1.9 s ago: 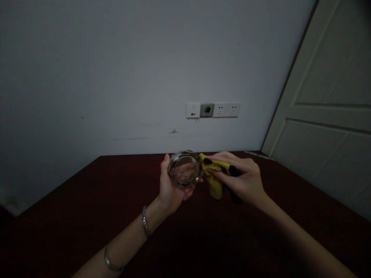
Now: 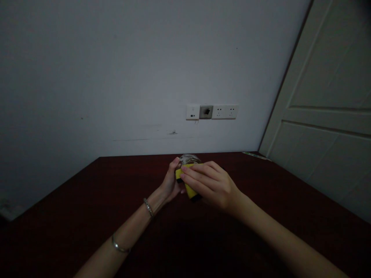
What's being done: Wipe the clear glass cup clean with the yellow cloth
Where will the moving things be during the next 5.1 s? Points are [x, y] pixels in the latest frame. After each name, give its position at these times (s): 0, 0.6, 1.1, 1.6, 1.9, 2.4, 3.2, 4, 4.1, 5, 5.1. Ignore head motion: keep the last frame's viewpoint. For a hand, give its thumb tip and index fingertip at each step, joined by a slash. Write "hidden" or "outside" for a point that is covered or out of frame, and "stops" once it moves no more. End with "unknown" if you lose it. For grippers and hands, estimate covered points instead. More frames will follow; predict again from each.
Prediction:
clear glass cup: [190, 165] [188, 178] [186, 173] [191, 170] [195, 170] [193, 179] [194, 169] [190, 173] [192, 171] [197, 170] [199, 167]
yellow cloth with black trim: [192, 181] [204, 175] [209, 185] [202, 192] [195, 188] [202, 175] [197, 192] [203, 182] [201, 187] [214, 179] [212, 180]
left hand: [180, 157]/[194, 167] [180, 162]/[195, 176] [174, 155]/[196, 175] [178, 155]/[198, 169] [185, 157]/[198, 169] [182, 161]/[195, 179] [181, 155]/[200, 169] [179, 158]/[197, 173] [180, 157]/[199, 172] [189, 159]/[206, 171] [188, 159]/[205, 171]
right hand: [192, 187]/[182, 179] [211, 177]/[193, 167] [212, 190]/[198, 182] [199, 199]/[188, 191] [195, 192]/[184, 184] [210, 177]/[195, 166] [198, 196]/[184, 189] [211, 186]/[195, 175] [208, 191]/[193, 180] [204, 193]/[192, 175] [205, 195]/[192, 181]

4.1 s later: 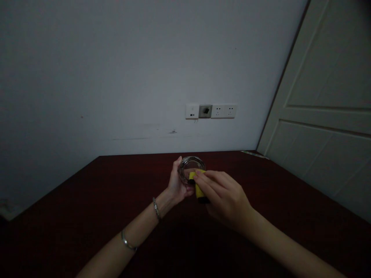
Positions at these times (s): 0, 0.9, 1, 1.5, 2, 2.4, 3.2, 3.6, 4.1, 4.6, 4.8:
clear glass cup: [192, 171] [197, 170] [199, 168] [191, 175] [194, 167] [190, 172] [193, 164] [191, 175] [195, 166] [193, 167] [191, 169]
yellow cloth with black trim: [201, 186] [213, 179] [211, 180] [208, 172] [204, 180] [208, 174] [206, 180] [208, 172] [204, 181] [204, 182] [206, 177]
left hand: [181, 158]/[199, 172] [189, 160]/[205, 170] [188, 159]/[204, 171] [183, 160]/[196, 176] [184, 156]/[197, 169] [181, 159]/[195, 174] [181, 155]/[199, 164] [181, 160]/[194, 174] stops
right hand: [207, 190]/[193, 180] [203, 191]/[192, 176] [205, 194]/[192, 180] [210, 183]/[193, 171] [202, 192]/[186, 182] [204, 187]/[189, 176] [200, 192]/[186, 181] [207, 179]/[193, 170] [198, 191]/[183, 181] [198, 192]/[184, 182] [203, 186]/[188, 175]

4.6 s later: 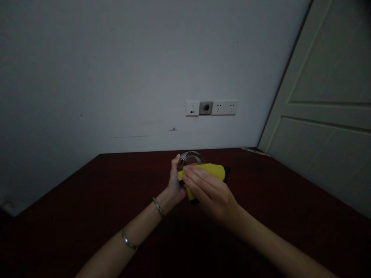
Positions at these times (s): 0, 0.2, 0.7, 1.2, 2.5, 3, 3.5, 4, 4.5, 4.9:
clear glass cup: [192, 163] [190, 165] [190, 164] [189, 164] [197, 172] [196, 169] [193, 169] [192, 170] [190, 171] [188, 169]
yellow cloth with black trim: [203, 178] [206, 172] [204, 181] [208, 179] [208, 190] [206, 187] [207, 184] [210, 183] [213, 178] [207, 180]
left hand: [181, 154]/[196, 164] [181, 156]/[196, 165] [178, 154]/[195, 163] [176, 152]/[196, 165] [187, 158]/[201, 172] [185, 157]/[199, 170] [182, 157]/[198, 170] unknown
right hand: [197, 189]/[183, 179] [202, 182]/[186, 171] [200, 191]/[185, 182] [207, 189]/[188, 178] [201, 202]/[186, 192] [200, 197]/[186, 188] [202, 196]/[186, 185] [206, 196]/[187, 182] [212, 186]/[194, 174] [209, 188]/[193, 176]

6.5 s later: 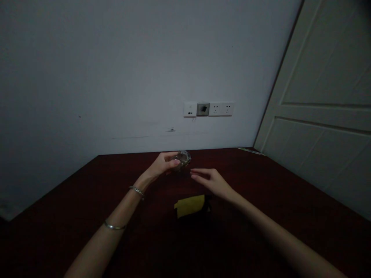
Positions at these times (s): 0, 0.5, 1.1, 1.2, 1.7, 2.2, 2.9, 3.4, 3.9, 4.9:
clear glass cup: [182, 161] [191, 173] [201, 175] [211, 175] [239, 175] [241, 175] [241, 177] [241, 178] [237, 179] [237, 179]
left hand: [181, 161]/[185, 157] [193, 187]/[195, 153] [206, 187]/[203, 155] [214, 186]/[210, 154] [245, 185]/[236, 159] [247, 184]/[237, 159] [246, 185]/[238, 160] [245, 186]/[238, 160] [222, 173]/[212, 156] unknown
right hand: [192, 177]/[188, 171] [198, 188]/[192, 164] [208, 187]/[204, 169] [215, 184]/[211, 167] [243, 182]/[238, 168] [246, 181]/[241, 168] [245, 183]/[240, 169] [245, 184]/[239, 169] [251, 173]/[249, 159] [199, 185]/[197, 178]

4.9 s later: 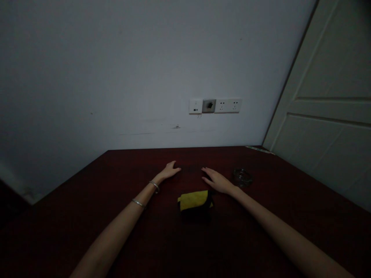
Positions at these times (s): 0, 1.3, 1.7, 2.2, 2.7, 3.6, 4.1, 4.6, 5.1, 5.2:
clear glass cup: [242, 178] [242, 178] [242, 178] [242, 178] [245, 176] [216, 165] [156, 171] [145, 180] [143, 184] [143, 183]
right hand: [202, 179]/[200, 172] [204, 175]/[201, 168] [250, 178]/[245, 156] [256, 188]/[256, 163] [255, 186]/[255, 162] [221, 174]/[224, 151] [155, 183]/[159, 157] [140, 194]/[146, 166] [141, 197]/[146, 168] [141, 198]/[146, 168]

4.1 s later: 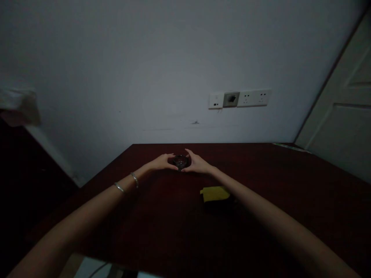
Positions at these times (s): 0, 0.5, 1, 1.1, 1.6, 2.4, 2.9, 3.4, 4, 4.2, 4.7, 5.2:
clear glass cup: [181, 162] [171, 170] [171, 173] [171, 173] stops
yellow cloth with black trim: [216, 195] [216, 195] [216, 195] [216, 195] [216, 195] [217, 196] [215, 181] [206, 180] [167, 203] [164, 197] stops
left hand: [178, 170]/[181, 158] [165, 179]/[169, 166] [166, 182]/[169, 168] [166, 182]/[169, 168] [164, 184]/[168, 163] [207, 180]/[213, 165] [200, 190]/[203, 181] [193, 205]/[198, 199] [153, 195]/[152, 197] [154, 189]/[150, 188] [145, 191]/[153, 185] [147, 193]/[154, 181]
right hand: [183, 172]/[185, 149] [170, 182]/[173, 156] [171, 184]/[173, 158] [171, 184]/[173, 159] [173, 185]/[176, 158] [219, 208]/[209, 198] [215, 167]/[210, 170] [214, 157]/[210, 160] [190, 188]/[192, 191] [189, 191]/[189, 189] [190, 192]/[192, 188] [187, 190]/[194, 188]

